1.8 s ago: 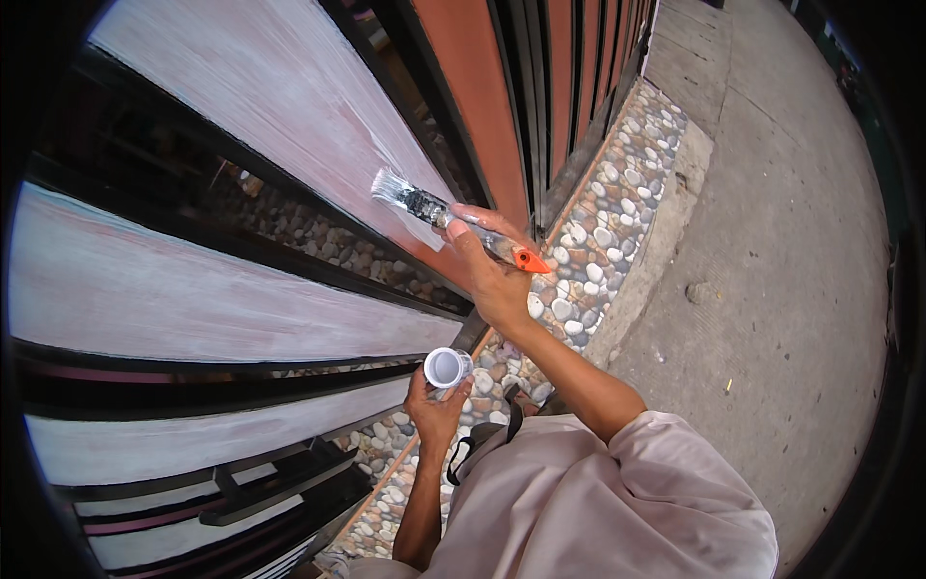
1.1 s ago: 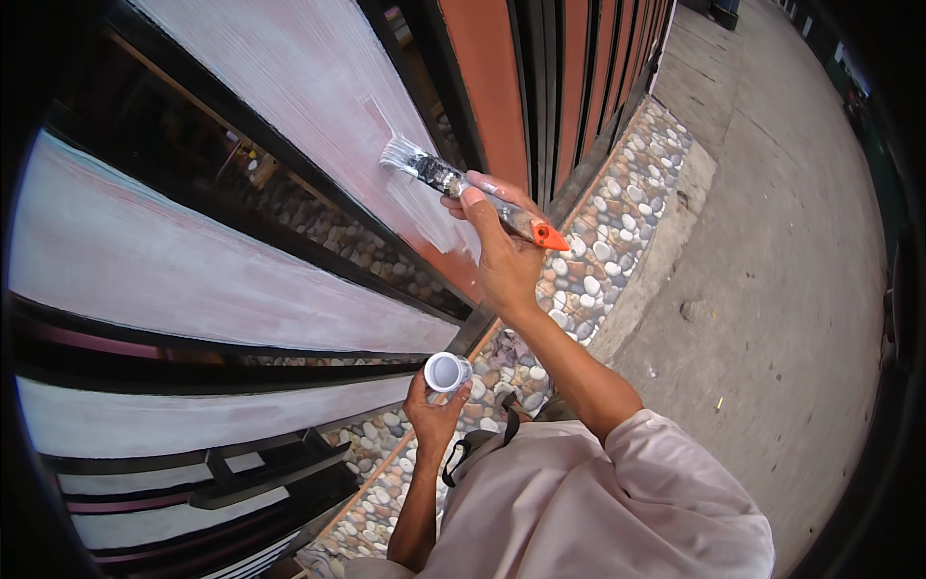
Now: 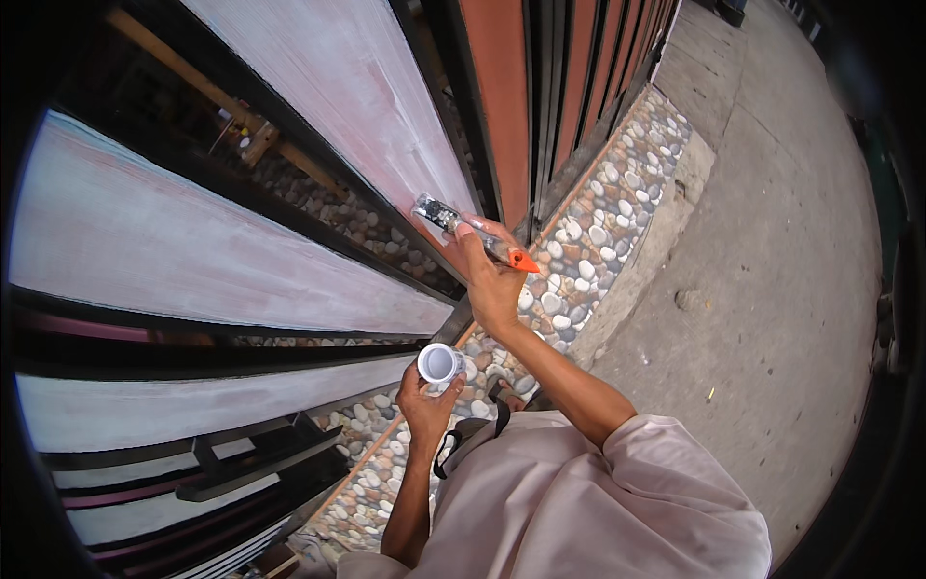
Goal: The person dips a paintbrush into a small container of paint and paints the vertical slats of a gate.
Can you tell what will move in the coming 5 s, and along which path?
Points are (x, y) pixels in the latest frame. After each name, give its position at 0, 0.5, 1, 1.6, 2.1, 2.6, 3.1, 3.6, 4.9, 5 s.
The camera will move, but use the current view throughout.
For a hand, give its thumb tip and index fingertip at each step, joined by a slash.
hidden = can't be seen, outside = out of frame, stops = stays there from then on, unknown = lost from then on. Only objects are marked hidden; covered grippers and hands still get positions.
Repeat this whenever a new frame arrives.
paintbrush with orange-tipped handle: (475, 234) (460, 236) (469, 257) (489, 282) (496, 240) (506, 270) (492, 218) (489, 238) (459, 16) outside
right hand: (461, 228)/(461, 219) (451, 242)/(451, 223) (464, 263)/(463, 250) (489, 287)/(486, 275) (488, 237)/(488, 229) (498, 265)/(500, 261) (493, 223)/(489, 212) (479, 233)/(480, 227) (419, 10)/(418, 6) (428, 8)/outside

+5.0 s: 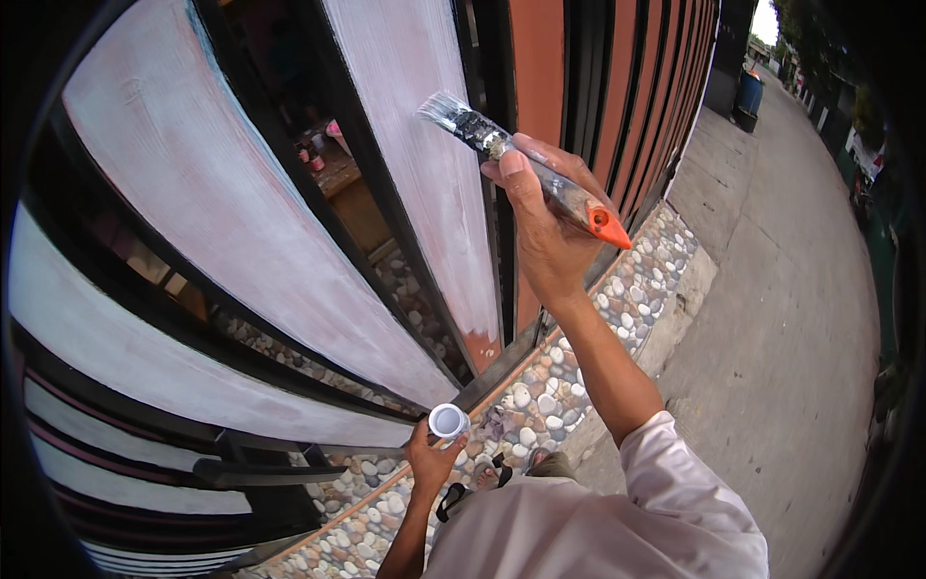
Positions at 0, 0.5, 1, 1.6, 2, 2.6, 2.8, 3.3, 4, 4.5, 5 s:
paintbrush with orange-tipped handle: (521, 165) (496, 202) (479, 284) (487, 240) (480, 41) (531, 37) (494, 101) (545, 379) (584, 392) (557, 392) (535, 407)
small white paint container: (449, 423) (451, 421) (457, 423) (458, 423) (456, 417) (459, 409) (461, 410) (465, 425) (530, 439) (520, 427) (520, 422)
left hand: (465, 436)/(444, 419) (468, 436)/(444, 419) (472, 439)/(450, 420) (475, 439)/(454, 420) (472, 434)/(451, 416) (478, 425)/(453, 405) (478, 427)/(456, 406) (480, 438)/(461, 419) (542, 444)/(522, 430) (528, 432)/(514, 421) (527, 427)/(513, 417)
right hand: (504, 172)/(503, 159) (486, 213)/(481, 186) (475, 293)/(469, 273) (460, 233)/(464, 231) (428, 22)/(431, 32) (493, 34)/(493, 29) (476, 100)/(478, 87) (538, 370)/(537, 374) (583, 393)/(583, 386) (556, 389)/(555, 388) (531, 411)/(533, 406)

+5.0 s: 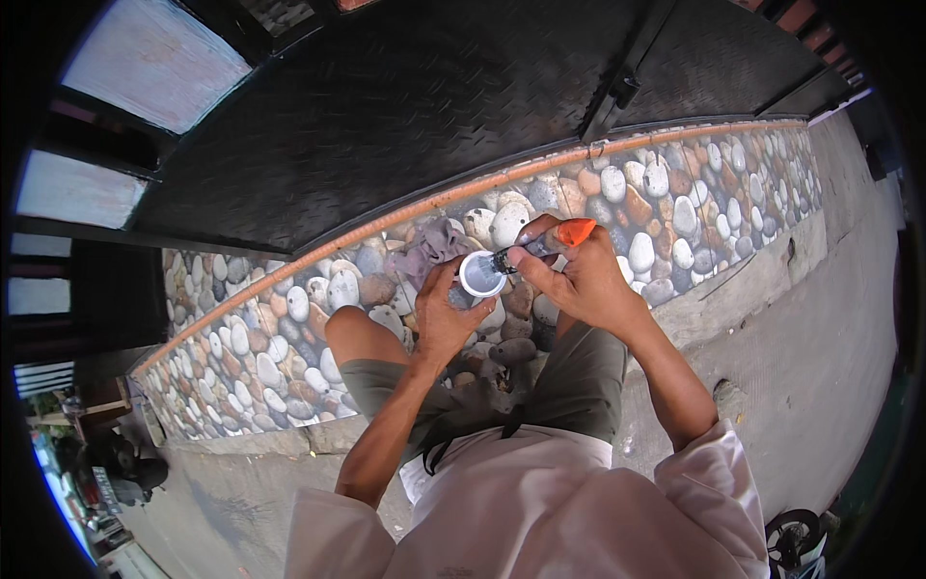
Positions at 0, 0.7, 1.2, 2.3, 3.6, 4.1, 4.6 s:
paintbrush with orange-tipped handle: (531, 250) (502, 250) (513, 252) outside hidden hidden hidden
small white paint container: (480, 276) (479, 278) (483, 280) (410, 293) stops
left hand: (491, 296)/(467, 256) (488, 299)/(463, 257) (491, 300)/(467, 260) (428, 308)/(401, 285) (434, 312)/(407, 294) stops
right hand: (512, 257)/(526, 244) (488, 264)/(500, 244) (493, 267)/(506, 249) outside unknown

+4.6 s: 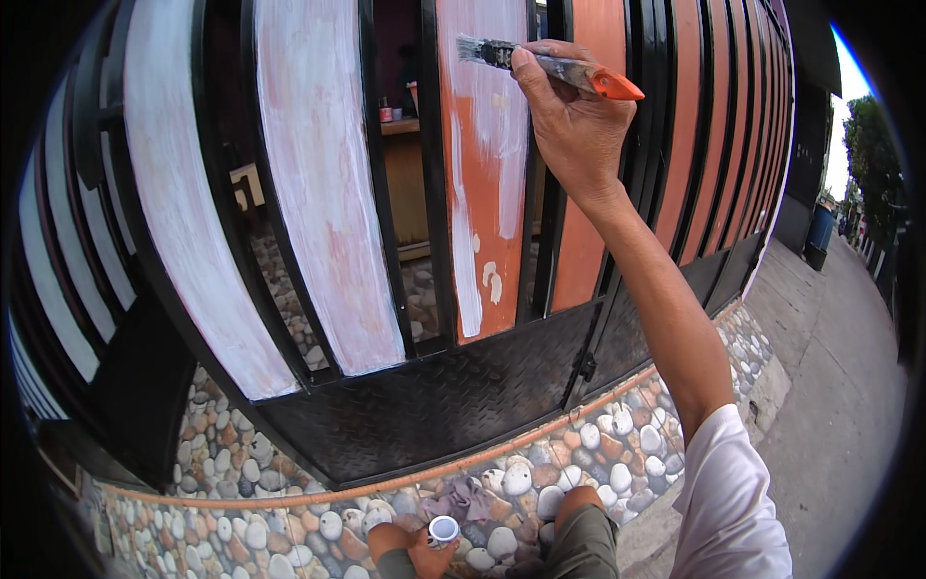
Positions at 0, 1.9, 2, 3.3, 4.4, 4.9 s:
paintbrush with orange-tipped handle: (546, 67) (516, 94) (516, 98) (508, 239) (515, 183) (502, 307)
right hand: (518, 61)/(524, 58) (489, 90)/(495, 83) (489, 93)/(494, 87) (490, 237)/(495, 228) (492, 177)/(497, 170) (486, 305)/(492, 292)

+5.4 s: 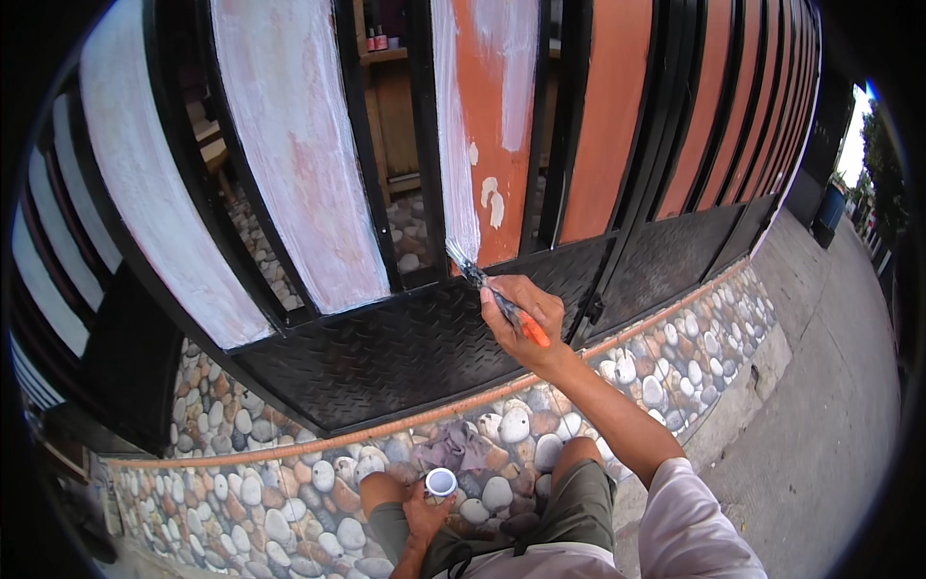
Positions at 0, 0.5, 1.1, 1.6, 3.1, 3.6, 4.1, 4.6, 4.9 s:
paintbrush with orange-tipped handle: (498, 298) (513, 314) (512, 275) (514, 276) outside (508, 10) outside (532, 16) (525, 144)
right hand: (484, 295)/(490, 285) (501, 310)/(504, 302) (509, 273)/(498, 258) (518, 280)/(509, 266) (498, 7)/outside (505, 9)/outside outside (512, 26)/(503, 12) (518, 162)/(509, 140)

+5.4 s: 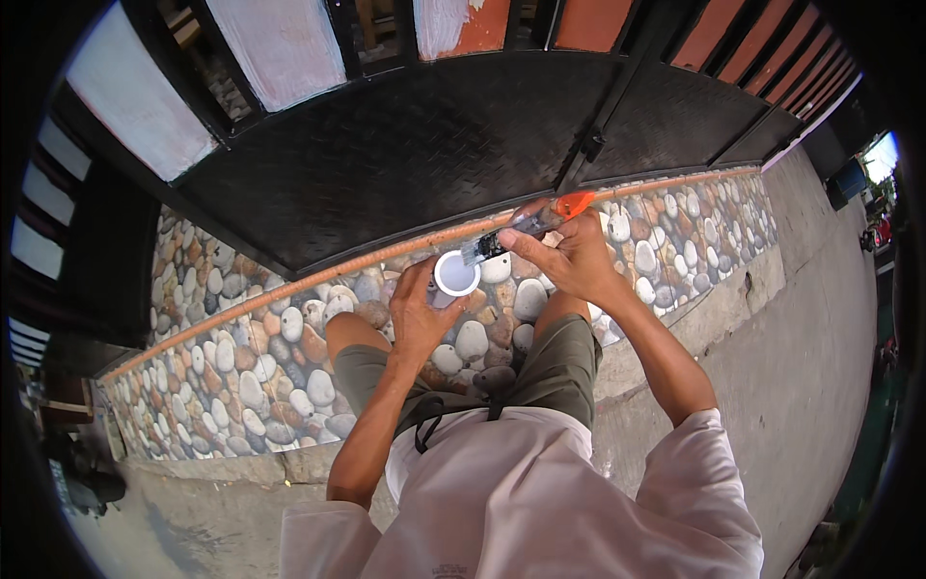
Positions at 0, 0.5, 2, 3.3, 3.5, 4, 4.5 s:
paintbrush with orange-tipped handle: (527, 230) (513, 250) (525, 29) (524, 68) (542, 61) (528, 35) outside
small white paint container: (454, 276) (479, 270) (437, 279) (443, 286) stops
left hand: (464, 298)/(439, 258) (483, 290)/(465, 247) (454, 298)/(429, 268) (459, 306)/(435, 277) stops
right hand: (503, 240)/(518, 234) (496, 264)/(515, 257) (523, 38)/(514, 18) (522, 76)/(514, 59) (533, 68)/(527, 48) (524, 46)/(513, 24) outside

